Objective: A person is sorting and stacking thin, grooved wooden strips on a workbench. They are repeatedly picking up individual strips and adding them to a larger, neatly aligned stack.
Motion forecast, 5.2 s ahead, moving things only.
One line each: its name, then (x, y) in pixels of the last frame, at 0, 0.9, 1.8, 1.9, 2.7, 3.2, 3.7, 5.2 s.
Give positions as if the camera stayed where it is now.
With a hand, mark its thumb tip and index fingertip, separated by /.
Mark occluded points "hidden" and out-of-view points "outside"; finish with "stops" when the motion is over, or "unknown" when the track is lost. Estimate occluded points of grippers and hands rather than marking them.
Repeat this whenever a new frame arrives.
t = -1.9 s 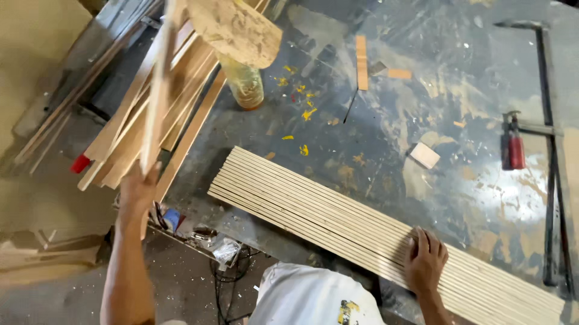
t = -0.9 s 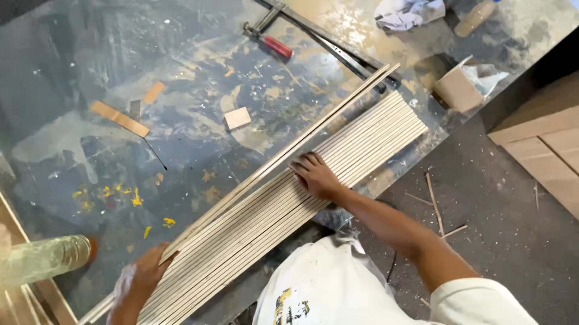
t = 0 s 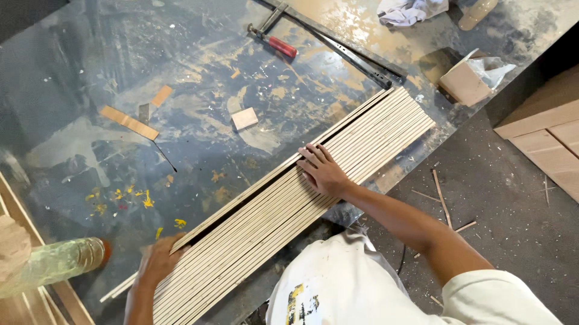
bunch of thin wooden strips: (253, 190) (262, 180) (271, 177) (272, 176) (291, 163) (295, 157) (293, 161) (280, 177)
left hand: (188, 246)/(183, 233) (199, 226)/(201, 220) (258, 188)/(255, 186) (263, 184)/(261, 181) (260, 185)/(260, 178) (266, 180)/(266, 176) (272, 181)/(272, 176) (268, 184)/(272, 184)
right hand: (303, 175)/(296, 162) (304, 173)/(302, 155) (304, 171)/(301, 153) (309, 159)/(308, 148) (378, 33)/(384, 26) (396, 75)/(400, 82) (399, 82)/(400, 87) (305, 183)/(289, 166)

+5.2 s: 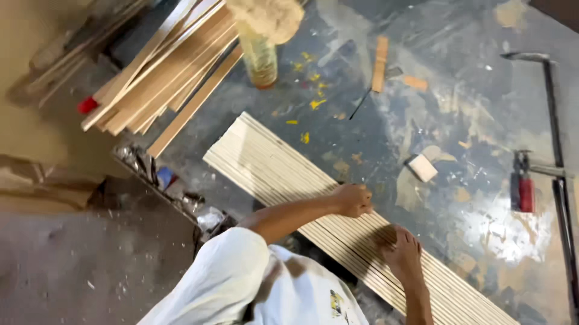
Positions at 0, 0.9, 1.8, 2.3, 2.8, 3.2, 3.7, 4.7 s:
thin wooden strip: hidden hidden (173, 56) (166, 37) (400, 191) (387, 208) (382, 208) (373, 205)
left hand: (370, 209)/(368, 212) (218, 101)/(220, 92) (135, 113)/(126, 90) (137, 90)/(119, 82) (351, 154)/(355, 155) (329, 165)/(336, 163) (321, 167)/(328, 165) (310, 160)/(319, 162)
right hand: (384, 248)/(394, 226) (367, 234)/(388, 219) (368, 237)/(389, 222) (370, 239)/(389, 222) (377, 242)/(397, 223) stops

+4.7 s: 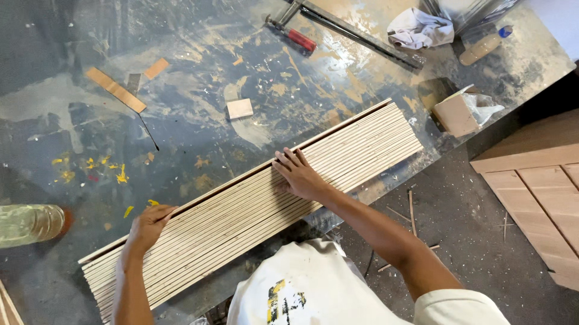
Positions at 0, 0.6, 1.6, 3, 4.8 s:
left hand: (170, 218)/(178, 209) (178, 213)/(186, 206) (182, 211)/(180, 211) outside unknown
right hand: (276, 193)/(273, 165) (274, 190)/(274, 162) (273, 161)/(274, 157) (269, 166)/(276, 162) (277, 166)/(275, 161)

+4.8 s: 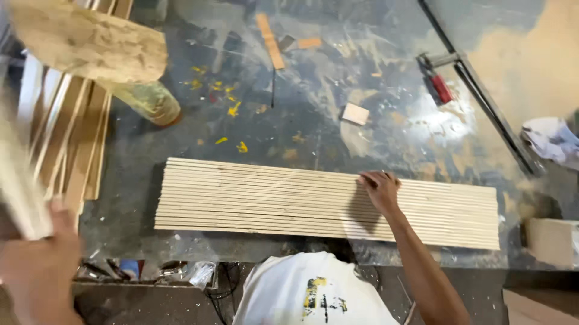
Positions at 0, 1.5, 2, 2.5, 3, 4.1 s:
right hand: (361, 179)/(360, 174) (370, 174)/(381, 161) (370, 175)/(375, 165) (373, 176)/(377, 168) (376, 176)/(380, 170) (369, 178)/(372, 171)

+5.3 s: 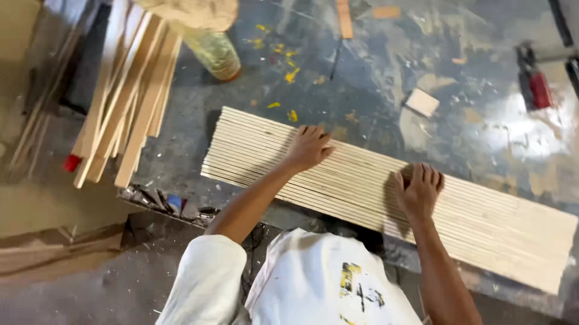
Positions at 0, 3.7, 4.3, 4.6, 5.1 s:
bunch of thin wooden strips: hidden outside (385, 151) (390, 151) (375, 146)
left hand: (333, 152)/(328, 139) (128, 140)/(109, 118) (306, 142)/(309, 137) (312, 134)/(315, 131) (298, 124)/(315, 117)
right hand: (395, 176)/(413, 167) (387, 171)/(408, 165) (397, 174)/(415, 164) (399, 176)/(417, 166) (403, 178)/(424, 157)

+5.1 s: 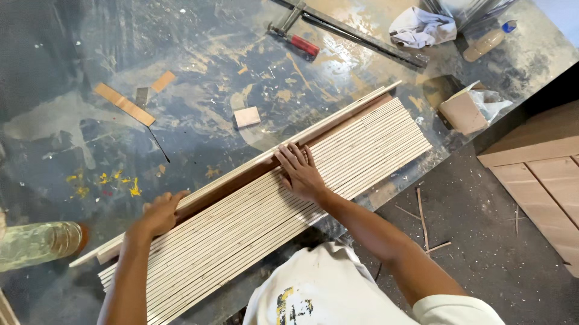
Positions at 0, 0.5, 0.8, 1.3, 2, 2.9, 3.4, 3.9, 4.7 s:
bunch of thin wooden strips: (249, 170) (253, 166) (247, 163) (253, 163) (257, 167) (260, 170) (259, 169) (265, 168) hidden
left hand: (176, 214)/(185, 195) (178, 215)/(186, 201) (179, 206)/(182, 197) (177, 211)/(187, 202) (239, 172)/(241, 174) (249, 181)/(242, 178) (249, 184)/(242, 179) (249, 186)/(242, 179) (246, 184)/(235, 181)
right hand: (280, 177)/(275, 152) (278, 176)/(279, 155) (278, 176)/(278, 154) (276, 177)/(279, 158) (277, 185)/(275, 161) (280, 175)/(281, 154) (382, 100)/(407, 93) (382, 101)/(396, 96) (264, 181)/(271, 158)

